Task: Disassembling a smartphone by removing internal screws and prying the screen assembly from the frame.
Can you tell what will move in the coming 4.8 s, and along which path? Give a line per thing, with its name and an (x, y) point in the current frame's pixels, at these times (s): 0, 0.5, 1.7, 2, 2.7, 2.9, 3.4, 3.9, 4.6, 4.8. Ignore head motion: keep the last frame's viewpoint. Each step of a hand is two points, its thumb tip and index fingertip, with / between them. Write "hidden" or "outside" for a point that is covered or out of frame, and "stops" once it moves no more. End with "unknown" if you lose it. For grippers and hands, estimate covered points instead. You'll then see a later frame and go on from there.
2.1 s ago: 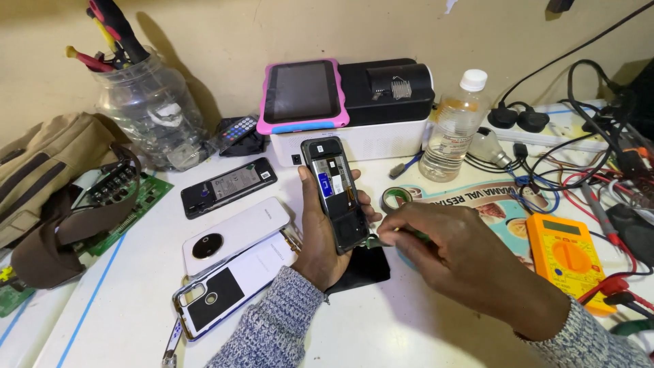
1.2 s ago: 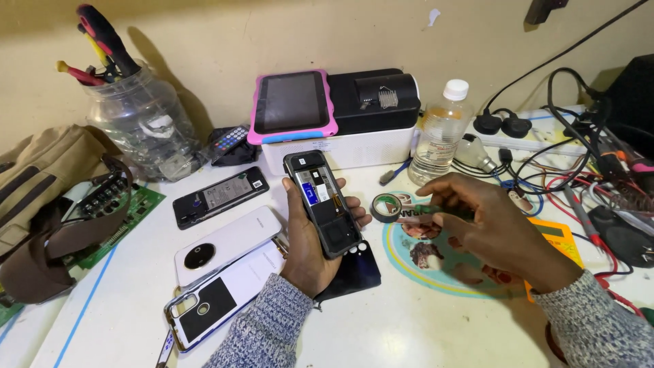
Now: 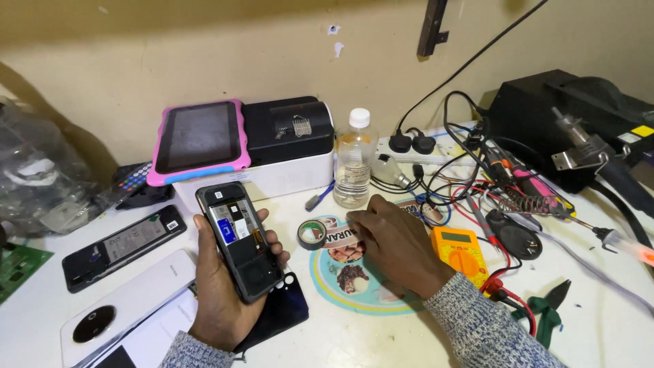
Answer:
black smartphone with back removed and damaged screen: (239, 240) (253, 234) (260, 239) (259, 239) (261, 242) (260, 242) (271, 243) (282, 244) (321, 262) (320, 261)
left hand: (196, 221)/(265, 212) (261, 233)/(260, 229) (285, 238)/(255, 230) (287, 238)/(251, 226) (297, 241)/(251, 243) (297, 241)/(249, 242) (310, 268)/(260, 238) (321, 287)/(271, 240) (336, 317)/(307, 254) (339, 299)/(309, 256)
right hand: (358, 226)/(351, 222) (352, 232)/(346, 220) (309, 291)/(289, 284) (311, 292)/(293, 278) (311, 297)/(293, 289) (311, 298)/(292, 291) (314, 287)/(300, 289) (322, 287)/(319, 289) (359, 235)/(349, 243) (358, 232)/(342, 211)

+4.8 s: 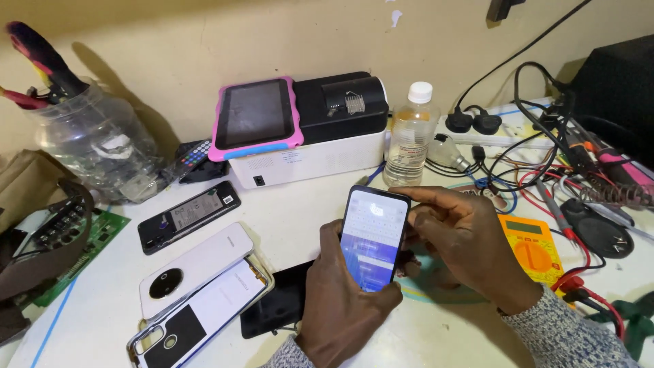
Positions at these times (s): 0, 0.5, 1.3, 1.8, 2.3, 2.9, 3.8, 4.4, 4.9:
black smartphone with back removed and damaged screen: (371, 241) (370, 243) (367, 249) (376, 253) (371, 202) (325, 236) (346, 234) (357, 260) (365, 256)
left hand: (391, 281)/(359, 236) (374, 292)/(351, 236) (367, 302)/(349, 245) (376, 309)/(364, 243) (311, 210)/(294, 194) (353, 264)/(340, 200) (361, 250)/(310, 182) (374, 248)/(336, 186) (364, 242)/(352, 190)
right hand: (412, 214)/(395, 192) (430, 218)/(409, 219) (424, 234)/(404, 237) (421, 215)/(394, 214) (422, 206)/(424, 194) (368, 272)/(381, 276) (346, 297)/(344, 245) (369, 261)/(389, 309) (370, 253)/(352, 270)

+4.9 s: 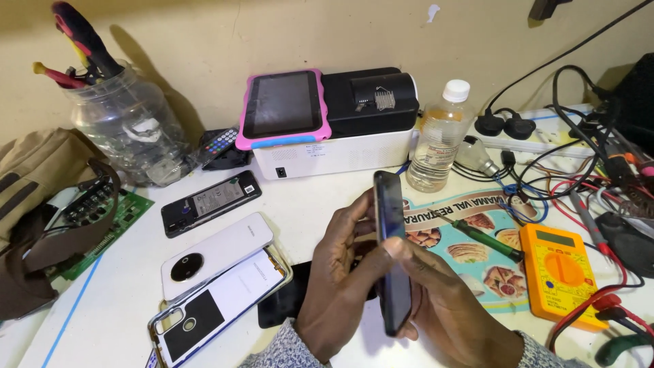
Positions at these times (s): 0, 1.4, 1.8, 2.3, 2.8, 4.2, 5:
black smartphone with back removed and damaged screen: (392, 252) (416, 184) (363, 223) (344, 248) (346, 253) (380, 286) (394, 265)
left hand: (395, 239)/(382, 185) (328, 201)/(286, 160) (357, 206)/(322, 174) (345, 210)/(322, 176) (356, 216)/(326, 181) (414, 279)/(395, 219) (412, 305)/(398, 215)
right hand: (396, 250)/(375, 266) (448, 206)/(445, 193) (381, 267)/(384, 236) (391, 285)/(363, 261) (386, 293)/(358, 270) (410, 253)/(403, 244) (435, 268)/(427, 260)

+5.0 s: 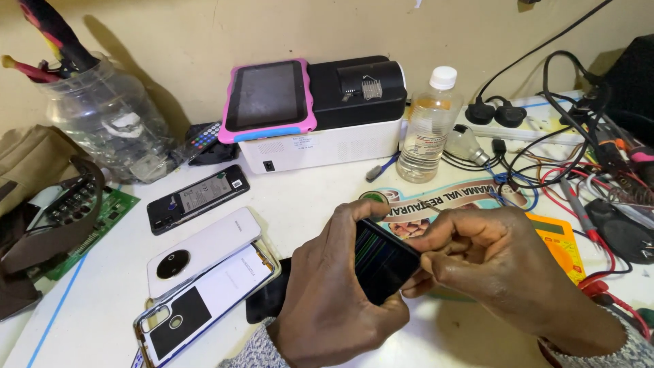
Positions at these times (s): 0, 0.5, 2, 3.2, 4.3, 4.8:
black smartphone with back removed and damaged screen: (380, 261) (381, 259) (341, 302) (337, 294) (311, 266) (316, 267)
left hand: (397, 301)/(383, 209) (391, 299)/(386, 208) (326, 270)/(324, 265) (324, 252)/(321, 253) (295, 204)/(338, 184) (307, 204)/(347, 190)
right hand: (422, 262)/(414, 254) (423, 260)/(406, 250) (422, 230)/(417, 216) (439, 226)/(419, 210) (328, 339)/(338, 290) (329, 344)/(344, 297)

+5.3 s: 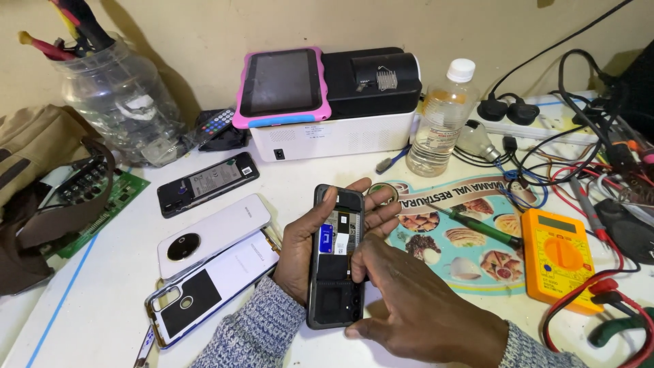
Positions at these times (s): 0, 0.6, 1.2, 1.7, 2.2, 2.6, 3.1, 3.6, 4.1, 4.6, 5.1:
black smartphone with back removed and damaged screen: (336, 257) (327, 248) (323, 244) (333, 222) (313, 224) (328, 208) (330, 207) (330, 208) (332, 214) (338, 216) (339, 218)
left hand: (332, 191)/(372, 183) (308, 181)/(359, 163) (299, 179)/(342, 160) (352, 217)/(358, 194) (302, 186)/(328, 181) (345, 203)/(317, 190) (366, 219)/(311, 185) (372, 218)/(310, 185) (374, 220)/(308, 186) (375, 223)/(323, 196) (381, 227)/(330, 187)
right hand: (336, 328)/(360, 286) (341, 324)/(361, 275) (345, 311)/(363, 271) (376, 274)/(379, 242) (362, 280)/(366, 258) (370, 275)/(356, 243) (380, 272)/(355, 245) (382, 274)/(361, 245) (383, 272)/(364, 254) (385, 284)/(366, 240) (386, 287)/(366, 252)

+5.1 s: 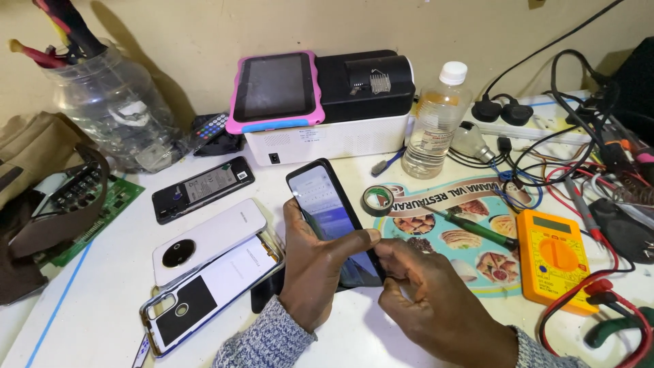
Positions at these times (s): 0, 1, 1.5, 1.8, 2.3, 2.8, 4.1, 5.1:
black smartphone with back removed and damaged screen: (333, 223) (325, 229) (324, 231) (323, 231) (322, 233) (323, 224) (318, 225) (367, 244)
left hand: (374, 231)/(324, 192) (363, 227)/(310, 206) (349, 217)/(331, 220) (348, 214)/(335, 221) (352, 218)/(311, 215) (371, 228)/(304, 199) (341, 214)/(339, 223) (377, 278)/(379, 194)
right hand: (381, 291)/(361, 256) (381, 275)/(367, 245) (371, 273)/(370, 246) (370, 275)/(367, 246) (384, 260)/(375, 242) (390, 264)/(365, 254) (367, 271)/(354, 250) (420, 220)/(395, 216)

